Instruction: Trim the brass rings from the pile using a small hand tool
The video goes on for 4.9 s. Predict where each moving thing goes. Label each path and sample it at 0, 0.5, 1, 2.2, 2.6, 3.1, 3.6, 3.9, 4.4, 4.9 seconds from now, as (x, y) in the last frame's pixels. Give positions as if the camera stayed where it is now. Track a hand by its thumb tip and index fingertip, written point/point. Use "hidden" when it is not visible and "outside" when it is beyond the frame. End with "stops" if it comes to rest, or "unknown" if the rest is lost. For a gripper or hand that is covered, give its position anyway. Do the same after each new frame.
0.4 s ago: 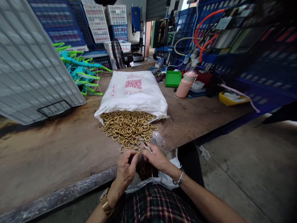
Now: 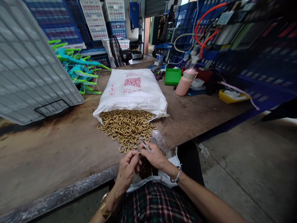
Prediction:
small trimming knife with white handle: (146, 147) (144, 154) (142, 155) (144, 156) (146, 146) (141, 148) (142, 151) (143, 148) (145, 150) (140, 155)
brass ring: (139, 152) (138, 154) (136, 154) (138, 157) (139, 166) hidden hidden hidden hidden hidden
left hand: (139, 154)/(141, 158) (137, 154)/(138, 158) (136, 154)/(136, 159) (138, 158)/(138, 165) (138, 168)/(142, 175) (128, 157)/(129, 161) (134, 151)/(135, 156) (136, 154)/(137, 157) (135, 153)/(135, 157) (135, 154)/(135, 159)
right hand: (141, 150)/(142, 153) (144, 156)/(141, 158) (145, 158)/(141, 156) (147, 160)/(141, 156) (147, 149)/(145, 146) (143, 149)/(141, 147) (140, 152)/(138, 151) (137, 149)/(139, 155) (141, 150)/(140, 154) (143, 158)/(138, 155)

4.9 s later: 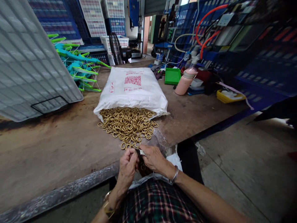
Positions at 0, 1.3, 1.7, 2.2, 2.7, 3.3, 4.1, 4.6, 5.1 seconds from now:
small trimming knife with white handle: (142, 152) (144, 140) (145, 139) (146, 139) (147, 141) (142, 149) (139, 144) (144, 144) (144, 144)
left hand: (138, 150)/(137, 156) (134, 146)/(133, 146) (137, 145)/(137, 147) (139, 144)/(140, 147) (138, 144)/(138, 150) (138, 146)/(138, 152) (133, 153)/(133, 152) (132, 146)/(134, 148) (138, 147)/(138, 153)
right hand: (144, 155)/(139, 153) (139, 144)/(140, 147) (139, 145)/(142, 147) (140, 141)/(142, 145) (143, 142)/(141, 145) (145, 153)/(140, 151) (139, 145)/(139, 142) (139, 143)/(139, 145) (139, 144)/(141, 148)

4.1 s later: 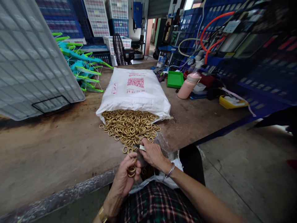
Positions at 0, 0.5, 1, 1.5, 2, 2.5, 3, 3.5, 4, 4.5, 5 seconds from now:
small trimming knife with white handle: (142, 147) (147, 148) (147, 149) (146, 154) (145, 153) (153, 141) (154, 141) (151, 142) (148, 144) (150, 145) (144, 152)
brass ring: hidden (139, 149) (140, 152) (141, 152) (142, 154) hidden hidden hidden hidden hidden hidden
brass ring: hidden hidden hidden hidden hidden hidden (149, 142) (143, 147) (143, 150) (142, 148) (141, 151)
handful of brass rings: (132, 170) (134, 165) hidden hidden hidden (140, 167) (139, 166) hidden hidden hidden hidden
left hand: (136, 159)/(136, 156) (136, 151)/(136, 152) (141, 151)/(141, 158) (141, 151)/(141, 156) (146, 155)/(144, 162) (144, 154)/(143, 157) (144, 152)/(141, 156) (143, 147)/(142, 150) (144, 151)/(144, 153) (143, 148)/(141, 153) (142, 149)/(141, 153)
right hand: (142, 149)/(141, 145) (142, 148)/(142, 149) (141, 149)/(144, 153) (146, 155)/(144, 155) (149, 154)/(146, 152) (152, 143)/(153, 138) (152, 141)/(151, 141) (145, 145)/(146, 146) (143, 144)/(146, 150) (147, 146)/(146, 150) (147, 153)/(144, 151)

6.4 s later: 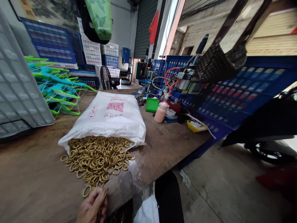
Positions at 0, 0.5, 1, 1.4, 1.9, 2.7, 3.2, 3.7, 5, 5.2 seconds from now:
small trimming knife with white handle: hidden hidden (177, 204) (120, 187) (118, 187) (117, 182) (119, 180) (119, 182) (109, 184) (107, 180)
handful of brass rings: hidden hidden (97, 208) (94, 218) (95, 217) (97, 215) (102, 216) (100, 221) outside outside
left hand: (107, 191)/(104, 201) (107, 190)/(106, 202) (104, 191)/(102, 199) (102, 199)/(97, 204) (106, 195)/(103, 199) (108, 192)/(104, 191) (108, 190)/(107, 196) (106, 194)/(107, 204) (107, 221)/outside (107, 220)/(109, 219)

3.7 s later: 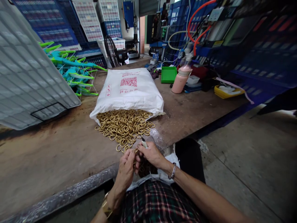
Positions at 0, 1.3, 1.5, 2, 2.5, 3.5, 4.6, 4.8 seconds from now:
small trimming knife with white handle: (144, 143) (135, 145) (133, 143) (141, 137) (144, 138) (144, 147) (142, 145) (140, 152)
handful of brass rings: (135, 165) (135, 181) (136, 176) (136, 180) hidden hidden hidden hidden
brass ring: hidden hidden hidden hidden (138, 146) (135, 152) stops
left hand: (136, 150)/(137, 156) (139, 167)/(141, 171) (138, 167)/(140, 166) (138, 166)/(141, 169) (141, 175)/(139, 168) (135, 153)/(135, 151) (135, 155)/(137, 159) (134, 153)/(134, 158)
right hand: (138, 145)/(139, 152) (137, 147)/(133, 143) (136, 145)/(134, 142) (137, 137)/(136, 140) (138, 141)/(138, 143) (138, 153)/(140, 155) (138, 148)/(137, 151) (141, 154)/(139, 155)

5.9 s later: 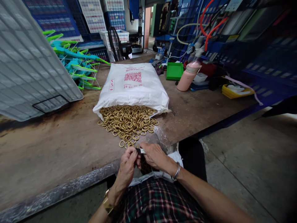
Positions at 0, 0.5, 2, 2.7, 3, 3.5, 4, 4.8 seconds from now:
small trimming knife with white handle: (142, 151) (139, 141) (144, 143) (142, 148) (141, 150) (140, 147) (134, 138) (144, 139)
brass ring: hidden hidden (138, 148) (136, 149) (135, 150) (136, 150) (134, 157) hidden
left hand: (137, 149)/(138, 155) (138, 153)/(139, 157) (138, 148)/(139, 152) (136, 147)/(137, 152) (137, 148)/(136, 153) (139, 150)/(137, 158) (132, 150)/(134, 153) (134, 144)/(135, 147)
right hand: (145, 153)/(141, 151) (141, 142)/(138, 138) (140, 144)/(141, 148) (144, 151)/(141, 152) (145, 152)/(140, 152) (144, 149)/(141, 147) (136, 140)/(135, 138) (140, 139)/(138, 140)

